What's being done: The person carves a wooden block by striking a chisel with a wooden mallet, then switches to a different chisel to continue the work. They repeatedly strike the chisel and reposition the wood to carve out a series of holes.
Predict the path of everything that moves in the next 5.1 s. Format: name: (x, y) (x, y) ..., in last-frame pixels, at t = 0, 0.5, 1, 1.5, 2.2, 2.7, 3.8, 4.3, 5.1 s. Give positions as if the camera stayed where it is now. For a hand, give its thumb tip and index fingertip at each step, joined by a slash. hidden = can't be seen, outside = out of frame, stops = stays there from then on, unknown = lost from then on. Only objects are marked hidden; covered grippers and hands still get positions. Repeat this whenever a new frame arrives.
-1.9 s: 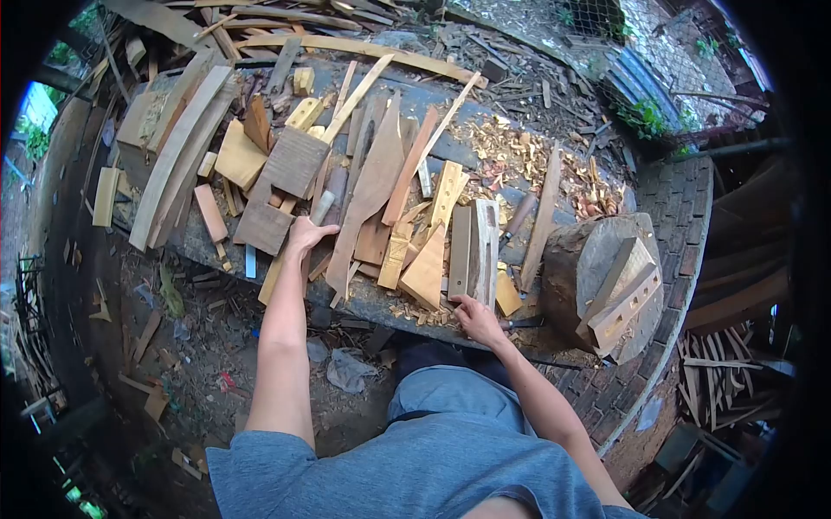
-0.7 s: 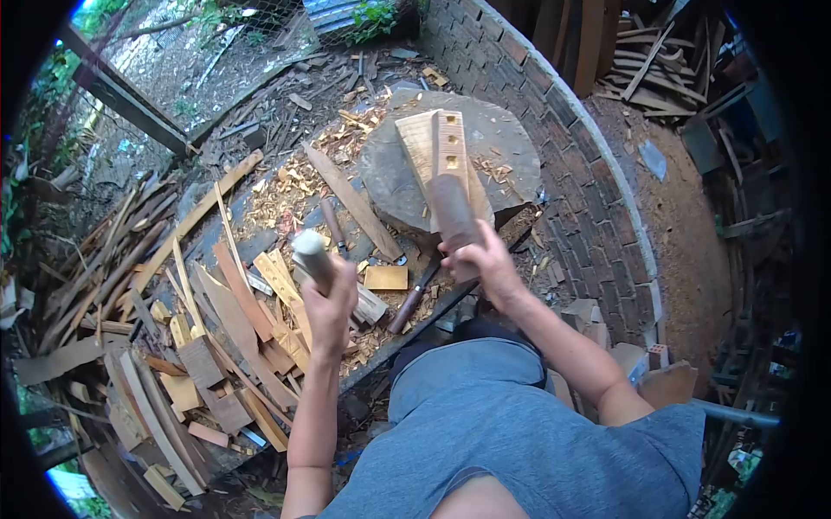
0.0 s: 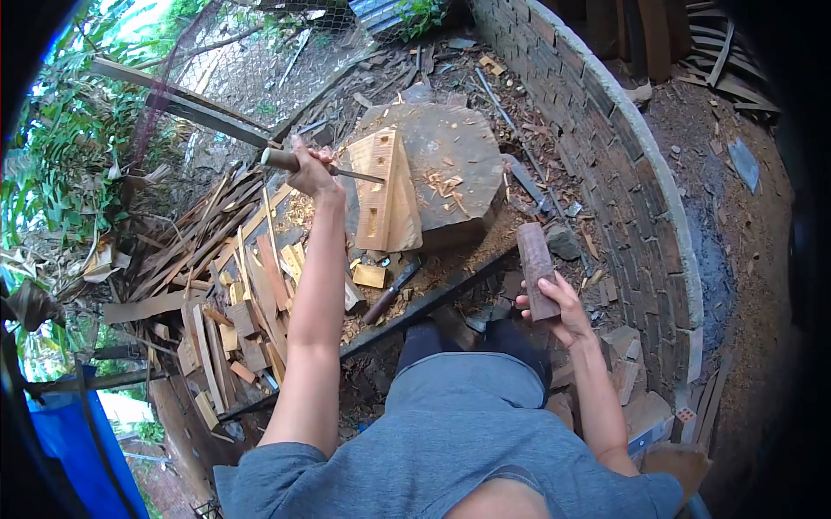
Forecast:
chisel with pale gray-green handle: (318, 167) (320, 165) (320, 168) (300, 177) (347, 228) (335, 204) (316, 146) (325, 147) (309, 158)
dark wooden mallet block: (538, 271) (555, 282) (522, 245) (480, 187) (489, 178) (488, 176) (496, 178) (345, 107) (408, 127)
wooden block with a row of holes: (377, 191) (377, 191) (377, 191) (377, 191) (375, 178) (369, 186) (334, 182) stops
left hand: (295, 136)/(304, 152) (302, 134)/(311, 153) (318, 139)/(325, 158) (296, 154)/(298, 165) (386, 219)/(353, 200) (368, 194)/(350, 174) (321, 118)/(322, 134) (338, 132)/(338, 144) (313, 133)/(312, 143)
right hand: (542, 281)/(534, 273) (562, 296)/(559, 279) (513, 242)/(508, 228) (467, 200)/(466, 158) (456, 193)/(472, 156) (465, 196)/(475, 155) (467, 189)/(483, 158) (295, 137)/(276, 96) (368, 148)/(368, 104)

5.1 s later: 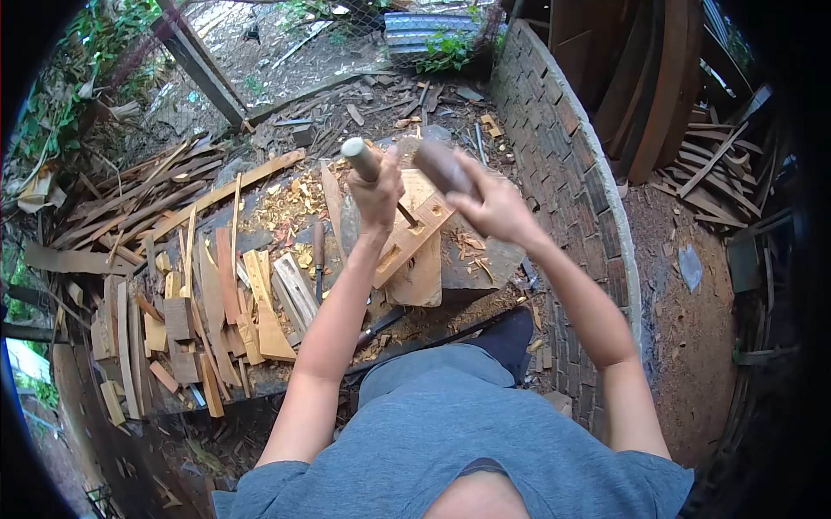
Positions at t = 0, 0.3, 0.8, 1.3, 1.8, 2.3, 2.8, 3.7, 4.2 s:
chisel with pale gray-green handle: (378, 179) (347, 205) (365, 178) (375, 177) (387, 176) (411, 183) (390, 178) (349, 229) (383, 252)
dark wooden mallet block: (448, 175) (442, 218) (441, 217) (441, 218) (439, 217) (459, 96) (408, 109) (442, 223) (452, 226)
left hand: (397, 152)/(389, 163) (322, 170)/(332, 189) (370, 138)/(366, 159) (389, 144)/(382, 166) (404, 148)/(396, 166) (435, 162)/(431, 176) (413, 164)/(409, 175) (316, 208)/(325, 221) (425, 258)/(404, 228)
right hand: (451, 198)/(461, 149) (446, 244)/(453, 195) (445, 244)/(455, 195) (445, 244)/(456, 196) (444, 244)/(453, 194) (470, 152)/(474, 59) (425, 153)/(415, 70) (444, 250)/(458, 202) (450, 240)/(466, 195)

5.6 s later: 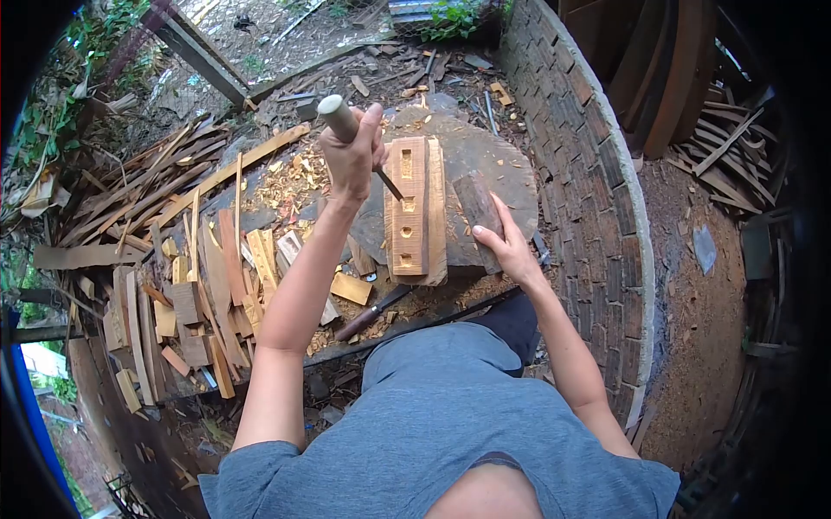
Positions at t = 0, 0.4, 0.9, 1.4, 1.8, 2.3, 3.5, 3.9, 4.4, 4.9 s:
chisel with pale gray-green handle: (360, 144) (376, 136) (384, 137) (402, 135) (398, 133) (324, 176) (374, 150) (395, 156) (385, 176) (335, 188)
dark wooden mallet block: (478, 215) (480, 222) (476, 212) (424, 69) (454, 75) (422, 182) (426, 182) (407, 41) (357, 96) (421, 162)
left hand: (377, 109)/(369, 131) (399, 99)/(390, 123) (405, 100)/(397, 123) (425, 112)/(420, 125) (417, 114)/(415, 123) (287, 143)/(300, 157) (387, 131)/(370, 131) (419, 144)/(389, 132) (400, 161)/(377, 136) (308, 164)/(315, 174)
right hand: (477, 229)/(492, 194) (478, 232)/(492, 196) (474, 222)/(490, 186) (434, 92)/(432, 21) (451, 84)/(466, 18) (427, 209)/(429, 161) (428, 208)/(435, 160) (415, 115)/(430, 6) (399, 150)/(359, 61) (423, 183)/(430, 134)

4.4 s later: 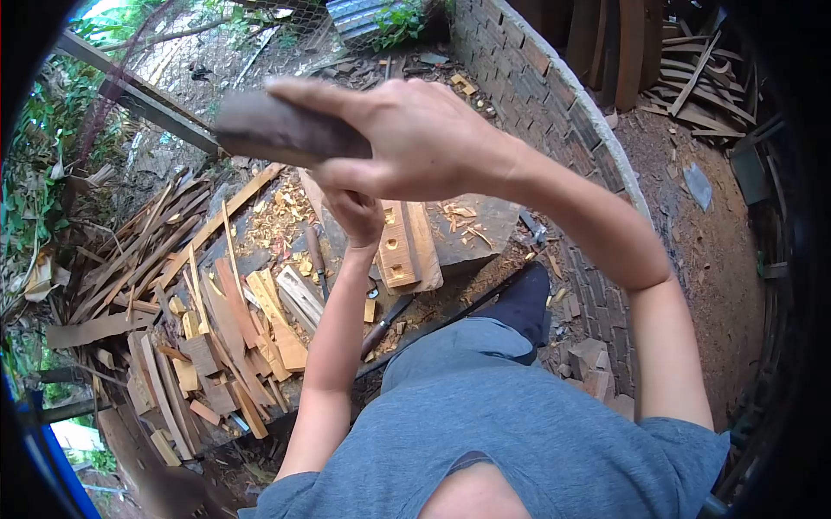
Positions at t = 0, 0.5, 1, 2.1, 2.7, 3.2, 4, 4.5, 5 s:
chisel with pale gray-green handle: (356, 196) (311, 218) (311, 195) (343, 186) (347, 190) (311, 220) (324, 190) (332, 181) (335, 182)
dark wooden mallet block: (296, 132) (387, 173) (395, 190) (350, 106) (305, 139) (380, 167) (402, 189) (400, 190) (306, 102)
wooden block with a row of holes: (396, 224) (396, 224) (391, 223) (391, 224) (391, 224) (391, 224) (392, 224) (393, 224) (366, 233)
left hand: (366, 178)/(338, 159) (279, 202)/(290, 209) (305, 159)/(299, 175) (354, 164)/(341, 166) (371, 168)/(339, 157) (279, 192)/(285, 207) (320, 155)/(317, 172) (336, 148)/(328, 162) (348, 158)/(328, 157)
right hand: (347, 172)/(291, 98) (393, 194)/(390, 144) (409, 216)/(399, 164) (357, 143)/(360, 55) (345, 173)/(300, 95) (384, 188)/(383, 131) (405, 210)/(410, 167) (404, 213)/(410, 170) (335, 154)/(318, 58)

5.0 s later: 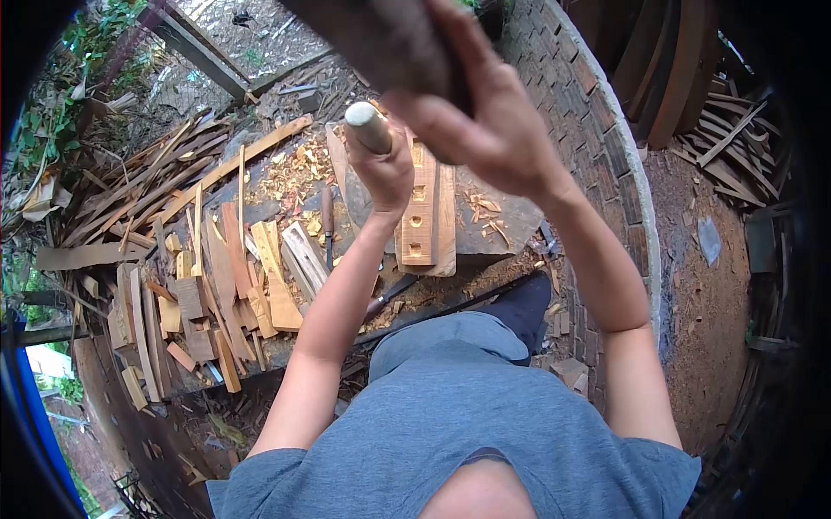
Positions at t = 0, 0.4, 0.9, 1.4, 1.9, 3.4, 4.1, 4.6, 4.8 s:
chisel with pale gray-green handle: (379, 144) (358, 159) (336, 176) (358, 148) (366, 146) hidden (335, 189) (361, 150) (370, 144)
dark wooden mallet block: (390, 49) (363, 95) (424, 166) (425, 166) (426, 166) (376, 123) (436, 172) stops
wooden block with a row of holes: (419, 200) (419, 200) (419, 200) (419, 201) (418, 201) (437, 223) (422, 201) stops
left hand: (398, 123)/(377, 117) (423, 149)/(408, 133) (307, 139)/(316, 154) (361, 109)/(355, 130) (380, 111)/(371, 129) (392, 131)/(384, 119) (294, 154)/(307, 166) (354, 104)/(358, 128) (377, 101)/(374, 123)
right hand: (408, 110)/(411, 11) (399, 130)/(383, 45) (432, 188)/(440, 143) (432, 192)/(440, 146) (430, 191)/(440, 145) (407, 168)/(384, 86) (443, 199)/(449, 150) stops

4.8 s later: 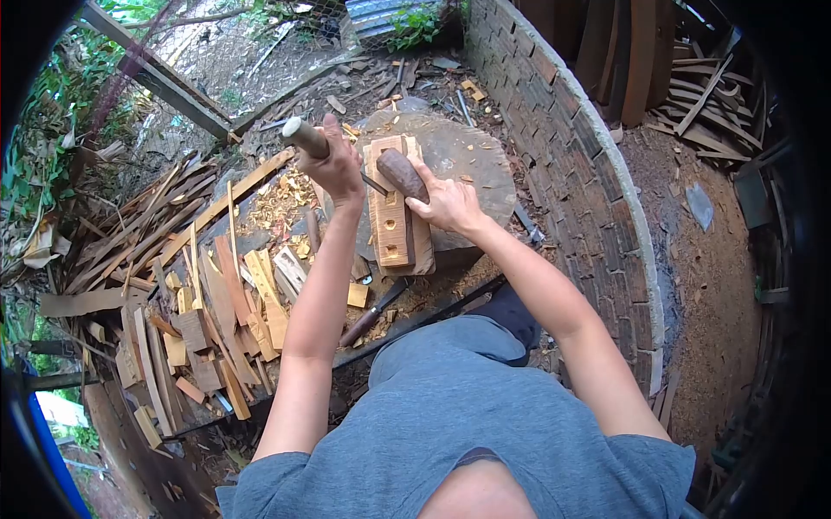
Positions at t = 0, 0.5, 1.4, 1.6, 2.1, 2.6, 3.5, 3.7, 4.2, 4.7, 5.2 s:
chisel with pale gray-green handle: (331, 156) (342, 162) (333, 166) (340, 168) (359, 175) (351, 170) (338, 161) (338, 162) (330, 211) (321, 142) (347, 134)
dark wooden mallet block: (404, 176) (403, 178) (403, 177) (404, 177) (406, 178) (318, 95) (373, 122) (398, 170) stops
left hand: (331, 117)/(332, 137) (348, 129)/(345, 146) (335, 132)/(337, 150) (345, 135)/(346, 153) (368, 144)/(366, 158) (366, 140)/(359, 149) (347, 129)/(346, 142) (341, 126)/(340, 145) (286, 195)/(302, 202) (280, 111)/(309, 122) (344, 103)/(350, 115)
right hand: (412, 203)/(414, 156) (411, 202)/(415, 157) (412, 202)/(415, 156) (411, 202)/(415, 155) (412, 202)/(415, 155) (346, 121)/(337, 62) (377, 145)/(389, 98) (409, 191)/(411, 148) (411, 198)/(409, 150) stops

